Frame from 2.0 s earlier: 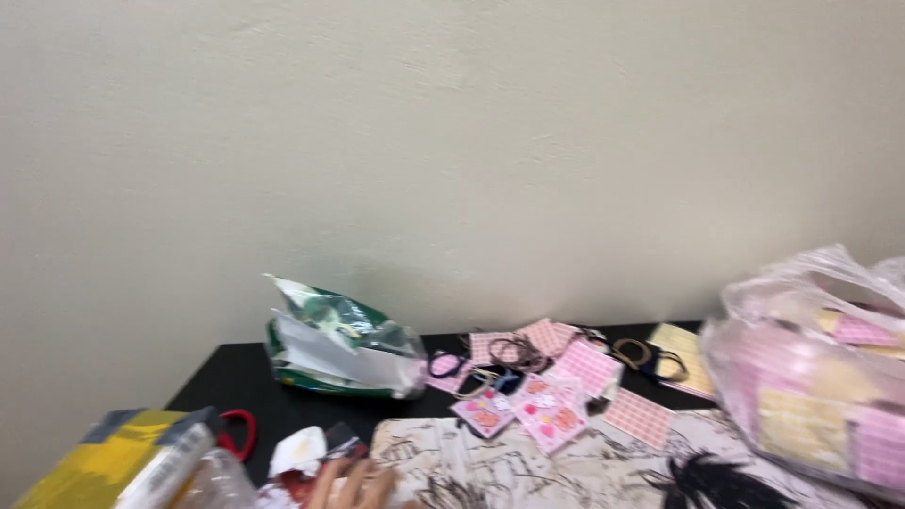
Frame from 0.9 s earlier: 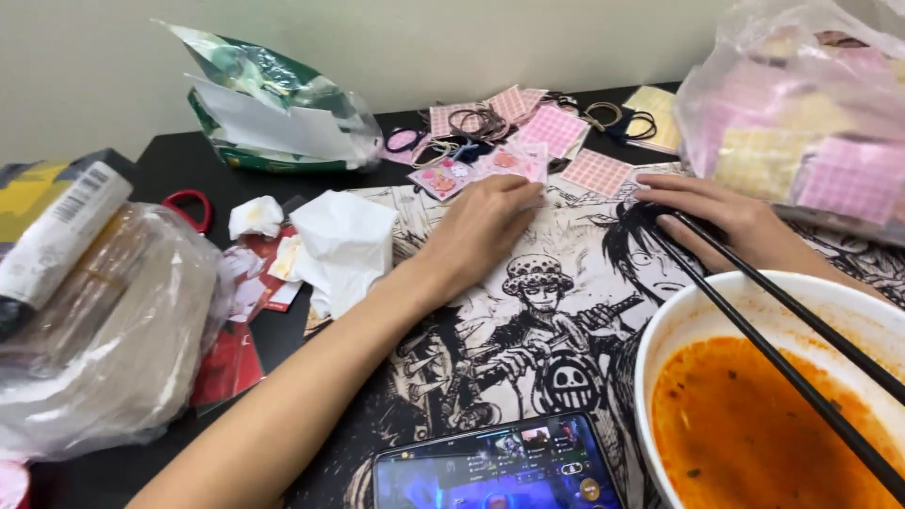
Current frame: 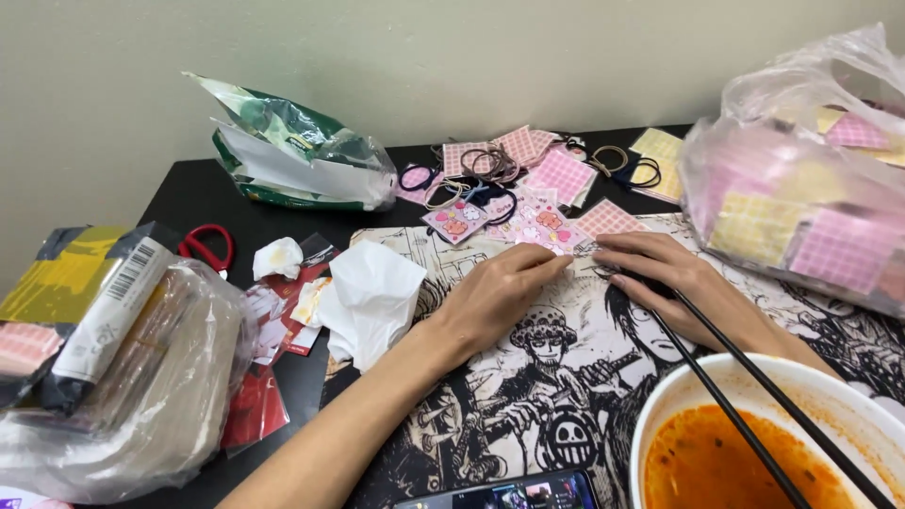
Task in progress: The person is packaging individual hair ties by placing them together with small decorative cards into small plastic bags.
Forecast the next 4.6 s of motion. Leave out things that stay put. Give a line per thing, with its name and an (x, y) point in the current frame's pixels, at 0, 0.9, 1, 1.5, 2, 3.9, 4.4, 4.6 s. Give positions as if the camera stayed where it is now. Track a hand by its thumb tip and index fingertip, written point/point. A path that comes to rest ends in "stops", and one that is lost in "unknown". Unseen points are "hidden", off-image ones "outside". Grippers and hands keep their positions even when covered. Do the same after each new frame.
pink gingham cartoon packet: (554, 249) (572, 273) (573, 274) (582, 242) (597, 263) (606, 267) stops
left hand: (544, 279)/(574, 262) (571, 287)/(599, 284) (567, 288)/(592, 281) (574, 274)/(579, 253) (560, 277)/(571, 236) unknown
right hand: (620, 285)/(592, 258) (618, 271)/(590, 270) (619, 274)/(596, 283) (612, 261)/(598, 219) (637, 268)/(630, 246) stops

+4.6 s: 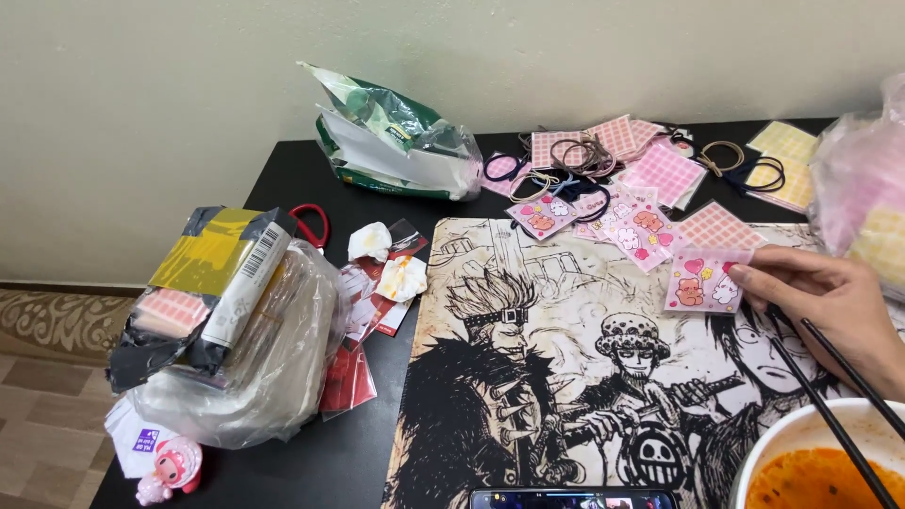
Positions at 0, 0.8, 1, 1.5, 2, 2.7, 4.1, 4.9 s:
white paper tissue: hidden (405, 289) (388, 326) stops
pink gingham cartoon packet: (706, 281) (712, 293) (716, 294) (713, 299) (700, 293) (701, 297) (714, 295) (694, 281)
right hand: (741, 283)/(737, 266) (749, 291)/(746, 267) (753, 289)/(742, 270) (746, 293)/(736, 277) (733, 304)/(752, 257) (717, 305)/(704, 274) (745, 305)/(738, 280) (741, 288)/(727, 260)

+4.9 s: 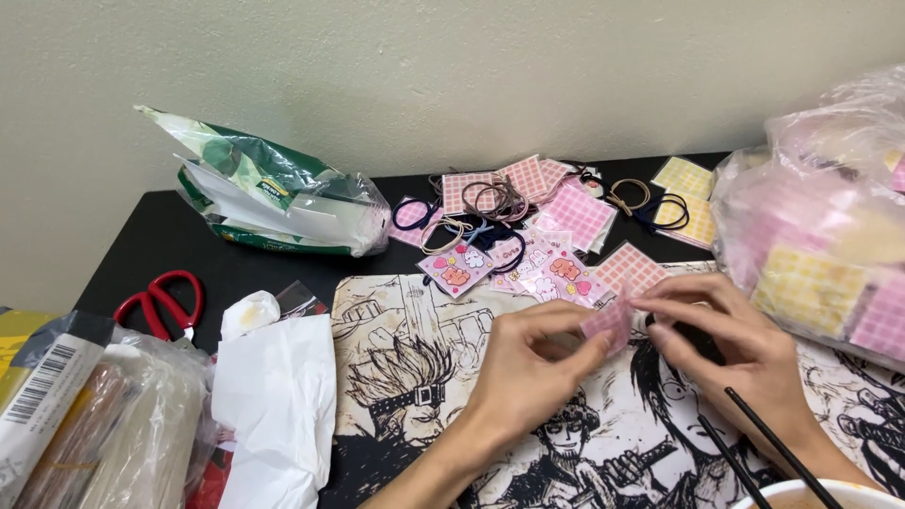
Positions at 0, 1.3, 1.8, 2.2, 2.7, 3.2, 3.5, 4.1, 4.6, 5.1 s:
pink gingham cartoon packet: (608, 325) (623, 342) (611, 335) (603, 341) (599, 341) (593, 341) (588, 341) (582, 340) (611, 309) (602, 306)
navy knotted hair tie: (502, 249) (502, 249) (502, 249) (502, 249) (493, 233) (581, 298) (640, 341) (714, 295) (728, 310) (724, 294)
left hand: (610, 345)/(618, 329) (609, 361)/(623, 330) (607, 356)/(610, 308) (583, 354)/(613, 325) (522, 274)/(513, 299) (598, 309)/(606, 295) (618, 337)/(619, 324) (612, 326)/(612, 312) (641, 314)/(637, 297) (628, 305)/(624, 286)
right hand: (654, 329)/(638, 301) (652, 339)/(641, 324) (669, 324)/(656, 312) (653, 349)/(628, 335) (665, 320)/(641, 323) (666, 327)/(664, 286) (654, 344)/(637, 333) (764, 280)/(740, 309) (777, 276)/(727, 298) (685, 314)/(721, 283)

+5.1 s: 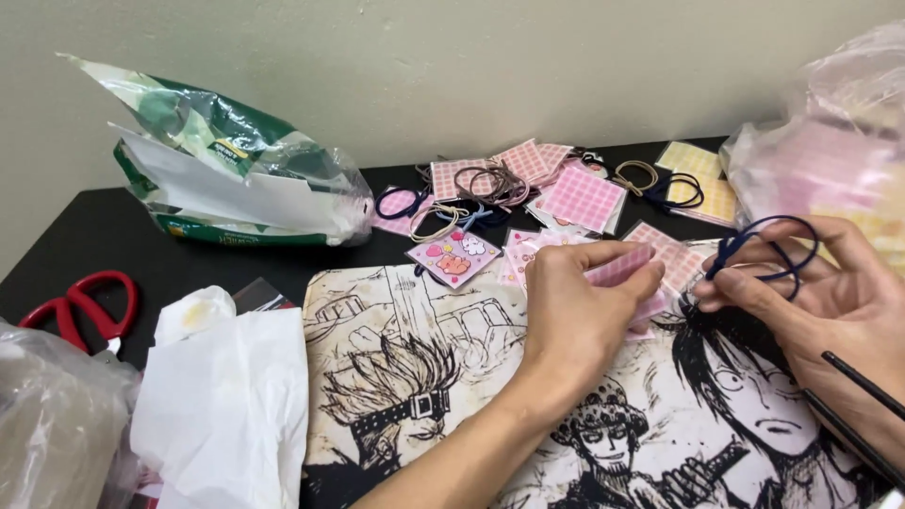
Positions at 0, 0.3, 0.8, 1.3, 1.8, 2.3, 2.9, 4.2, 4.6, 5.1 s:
pink gingham cartoon packet: (628, 279) (646, 288) (663, 287) (650, 273) (690, 273) (693, 272) (701, 260) (690, 281) (688, 288) (694, 288)
navy knotted hair tie: (765, 256) (731, 276) (736, 287) (728, 274) (737, 276) (746, 279) (761, 271) hidden hidden hidden
left hand: (662, 271)/(650, 254) (686, 288)/(679, 259) (717, 303)/(706, 259) (690, 287)/(689, 228) (704, 299)/(693, 249) (699, 286)/(688, 261) (678, 270)/(672, 258) (714, 283)/(709, 284) (709, 276)/(707, 264) (698, 276)/(694, 270)
right hand: (726, 281)/(763, 240) (708, 292)/(706, 271) (705, 301)/(700, 278) (711, 290)/(683, 274) (726, 275)/(690, 276) (710, 299)/(675, 297) (719, 276)/(692, 307) (746, 260)/(726, 248) (744, 262)/(719, 248) (746, 250)/(717, 243)

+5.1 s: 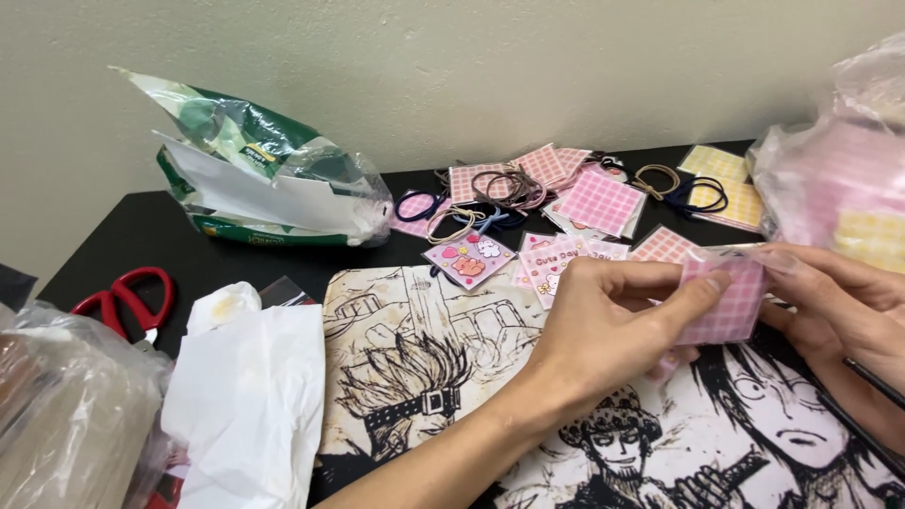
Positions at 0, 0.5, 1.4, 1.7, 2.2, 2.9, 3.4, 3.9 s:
pink gingham cartoon packet: (720, 298) (723, 315) (717, 335) (717, 336) (708, 314) (721, 329) (714, 325) (707, 321)
left hand: (722, 286)/(719, 280) (732, 296)/(731, 302) (734, 324)/(734, 320) (729, 300)/(734, 304) (711, 290)/(708, 248) (740, 328)/(728, 275) (729, 321)/(710, 277) (722, 318)/(705, 282)
right hand: (777, 260)/(746, 252) (807, 267)/(741, 274) (733, 299)/(707, 298) (746, 289)/(704, 295) (786, 268)/(704, 272) (729, 298)/(704, 295) (750, 279)/(702, 286) (754, 285)/(711, 289)

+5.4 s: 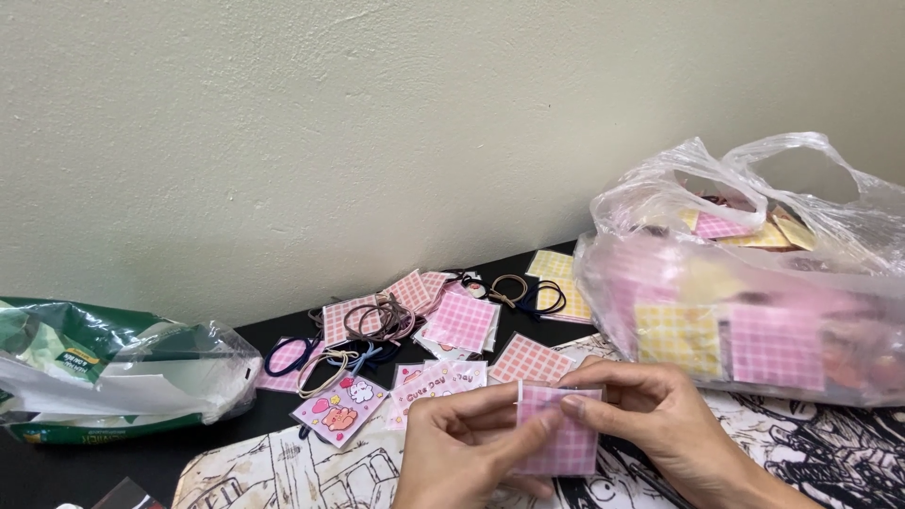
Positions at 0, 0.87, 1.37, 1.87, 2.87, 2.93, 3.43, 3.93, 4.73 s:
pink gingham cartoon packet: (557, 430) (543, 446) (576, 405) (713, 300) hidden hidden hidden hidden hidden
pink cartoon packet: hidden hidden hidden hidden hidden hidden (526, 492) (522, 459) (557, 476)
right hand: (570, 407)/(555, 393) (567, 413)/(560, 411) (590, 392)/(579, 386) (765, 290)/(744, 281) (769, 244)/(731, 221) (767, 238)/(727, 223) unknown

